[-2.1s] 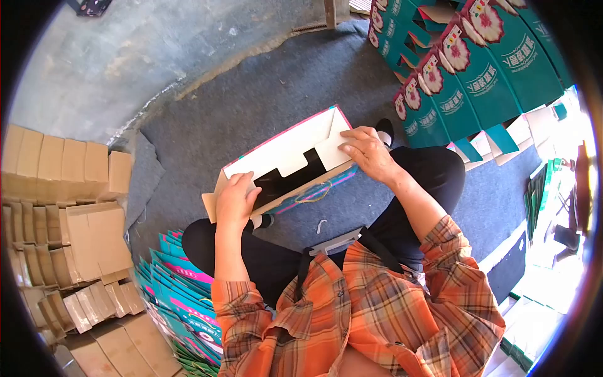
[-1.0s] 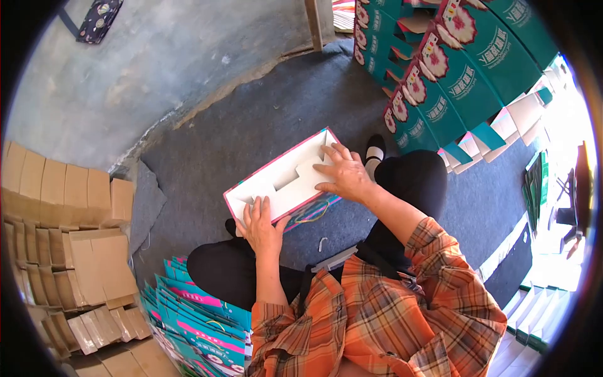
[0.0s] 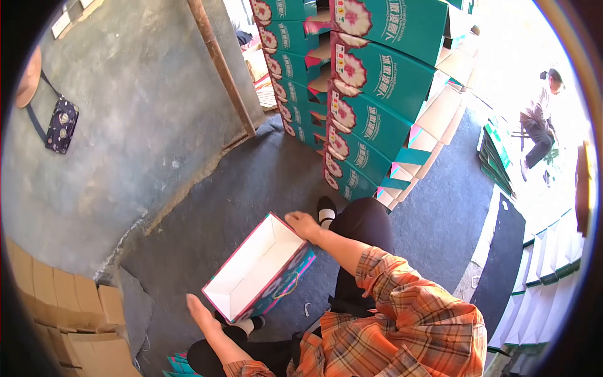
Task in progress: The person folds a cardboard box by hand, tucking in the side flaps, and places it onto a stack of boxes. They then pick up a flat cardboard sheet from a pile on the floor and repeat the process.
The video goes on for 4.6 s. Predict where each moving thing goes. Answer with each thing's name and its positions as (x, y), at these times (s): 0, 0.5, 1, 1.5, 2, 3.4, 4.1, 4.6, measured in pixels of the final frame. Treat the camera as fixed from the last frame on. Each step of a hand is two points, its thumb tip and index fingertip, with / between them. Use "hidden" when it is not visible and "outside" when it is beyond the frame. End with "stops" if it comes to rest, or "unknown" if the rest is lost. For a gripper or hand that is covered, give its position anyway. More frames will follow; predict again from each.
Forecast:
teal printed cardboard box: (259, 269) (249, 251) (244, 247) (278, 276) (275, 273) (267, 275) stops
left hand: (190, 294)/(191, 291) (181, 309)/(191, 291) (208, 293)/(216, 291) (227, 293)/(225, 292) (248, 299)/(227, 291) (244, 292)/(234, 285) (271, 302)/(254, 281) (277, 299)/(254, 274)
right hand: (285, 211)/(285, 212) (296, 194)/(287, 207) (296, 224)/(290, 220) (302, 229)/(301, 231) (303, 249)/(307, 232) (294, 257)/(286, 243) (307, 268)/(286, 249) (304, 272)/(280, 249)

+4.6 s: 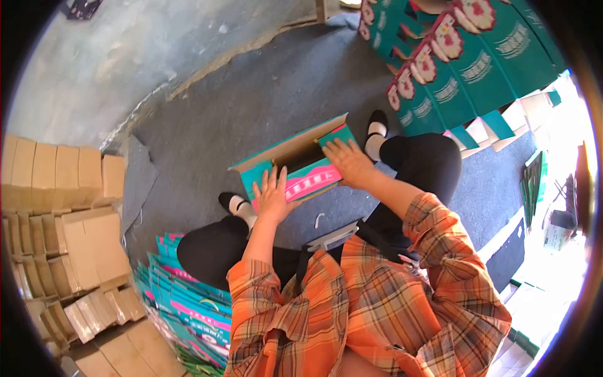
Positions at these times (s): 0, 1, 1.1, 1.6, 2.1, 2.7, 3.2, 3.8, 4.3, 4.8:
teal printed cardboard box: (294, 168) (293, 168) (302, 167) (286, 18) outside hidden hidden hidden hidden hidden
stack of teal folded boxes: (471, 75) (471, 75) (471, 75) (471, 75) (471, 75) (471, 75) (471, 75) (471, 75) (485, 71) (485, 75)
left hand: (299, 201)/(284, 164) (295, 201)/(276, 163) (273, 179)/(247, 154) (209, 171)/(201, 164) unknown
right hand: (340, 182)/(326, 145) (334, 187)/(324, 164) (325, 186)/(328, 161) outside unknown

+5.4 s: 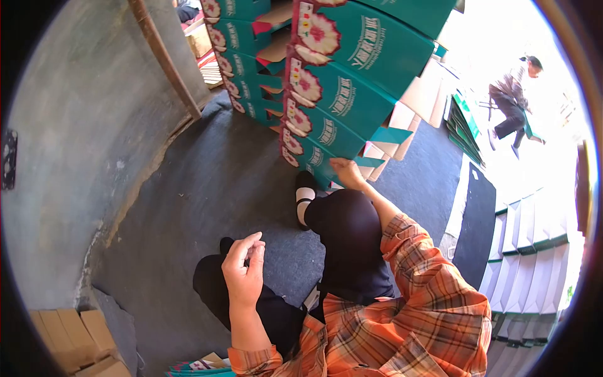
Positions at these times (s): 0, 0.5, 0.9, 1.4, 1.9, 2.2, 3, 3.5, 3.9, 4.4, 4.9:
stack of teal folded boxes: (353, 94) (354, 93) (345, 91) (343, 93) (340, 89) (337, 89) (343, 101) (341, 109) stops
left hand: (260, 244)/(259, 233) (229, 271)/(228, 261) (182, 285)/(178, 270) (167, 279)/(170, 263) (181, 278)/(182, 265) (194, 278)/(192, 266) (205, 281)/(202, 268) (196, 300)/(192, 290) (191, 308)/(187, 299) (200, 305)/(196, 298) (202, 312)/(200, 306)

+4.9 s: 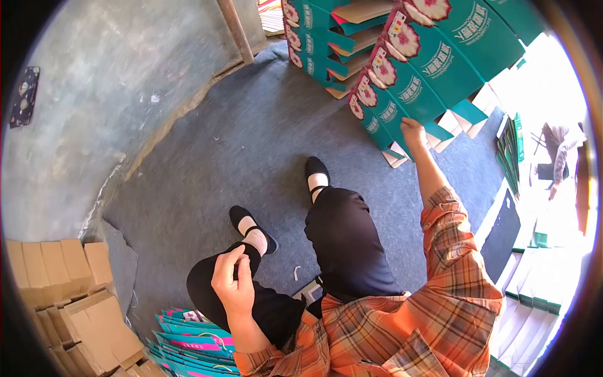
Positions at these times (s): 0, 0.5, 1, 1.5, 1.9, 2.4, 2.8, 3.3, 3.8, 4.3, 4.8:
stack of teal folded boxes: (433, 71) (439, 67) (446, 60) (444, 66) (429, 77) (424, 84) stops
left hand: (243, 255)/(242, 246) (258, 247)/(259, 237) (320, 218)/(317, 209) (309, 193)/(307, 189) (296, 216)/(296, 204) (263, 239)/(262, 229) (248, 253)/(244, 244) (182, 313)/(174, 307) (245, 376)/outside outside outside
right hand: (402, 120)/(402, 117) (387, 134)/(386, 137) (388, 144)/(388, 141) (389, 133)/(384, 133) (391, 130)/(388, 129) (394, 133)/(389, 130) (394, 157)/(392, 157) (385, 175)/(383, 174) (387, 175)/(384, 174) (388, 173)/(385, 173) (392, 169)/(388, 169)

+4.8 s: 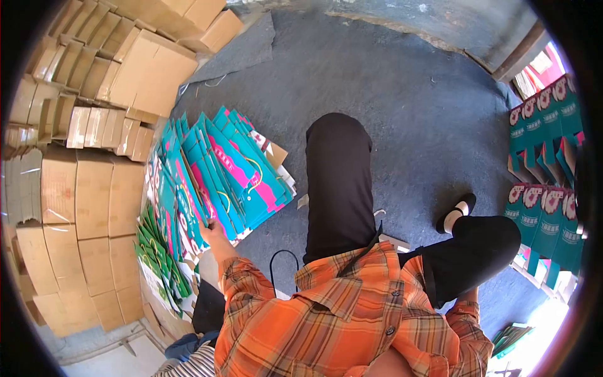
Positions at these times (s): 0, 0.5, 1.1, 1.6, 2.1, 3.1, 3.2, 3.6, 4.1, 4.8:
teal printed cardboard box: (188, 198) (229, 151) (458, 67) (490, 127) (467, 152) (466, 168) (466, 167) (467, 169) (464, 153) (465, 147)
left hand: (194, 218)/(199, 218) (261, 133)/(264, 124) (409, 183)/(411, 155) (402, 159)/(403, 151) (399, 135)/(400, 122) (421, 136)/(417, 113) (437, 141)/(438, 109) (443, 133)/(453, 119) (410, 94)/(416, 93) (435, 122)/(458, 95)
right hand: (489, 239)/(486, 237) (512, 236)/(510, 229) (564, 175)/(554, 166) (549, 176)/(546, 172) (524, 164)/(528, 161) (504, 169)/(513, 147) (504, 171)/(512, 146) (504, 183)/(514, 147) (510, 197)/(526, 162) (511, 186)/(521, 152)

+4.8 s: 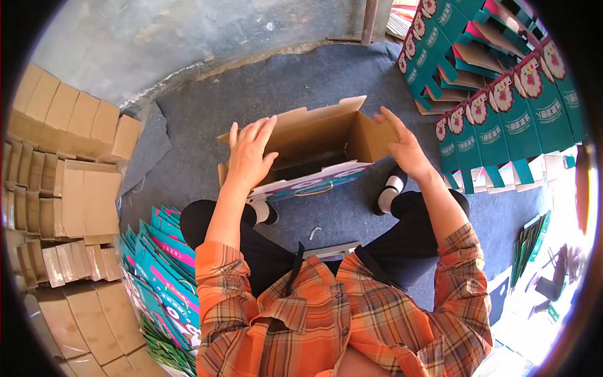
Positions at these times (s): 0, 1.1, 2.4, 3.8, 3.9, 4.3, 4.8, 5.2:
teal printed cardboard box: (306, 153) (303, 158) (300, 158) (311, 151) (310, 143) (315, 137) (317, 167) (315, 164)
left hand: (272, 150)/(273, 114) (275, 186)/(269, 146) (266, 173)/(253, 154) (240, 153)/(244, 147) (227, 153)/(233, 140) (237, 151)/(252, 152) (250, 157)/(257, 158) (260, 165)/(248, 145)
right hand: (391, 145)/(382, 106) (393, 142)/(392, 110) (350, 160)/(347, 133) (372, 130)/(364, 138) (385, 120)/(373, 128) (385, 137)/(380, 136) (379, 154)/(374, 153) (377, 138)/(380, 126)

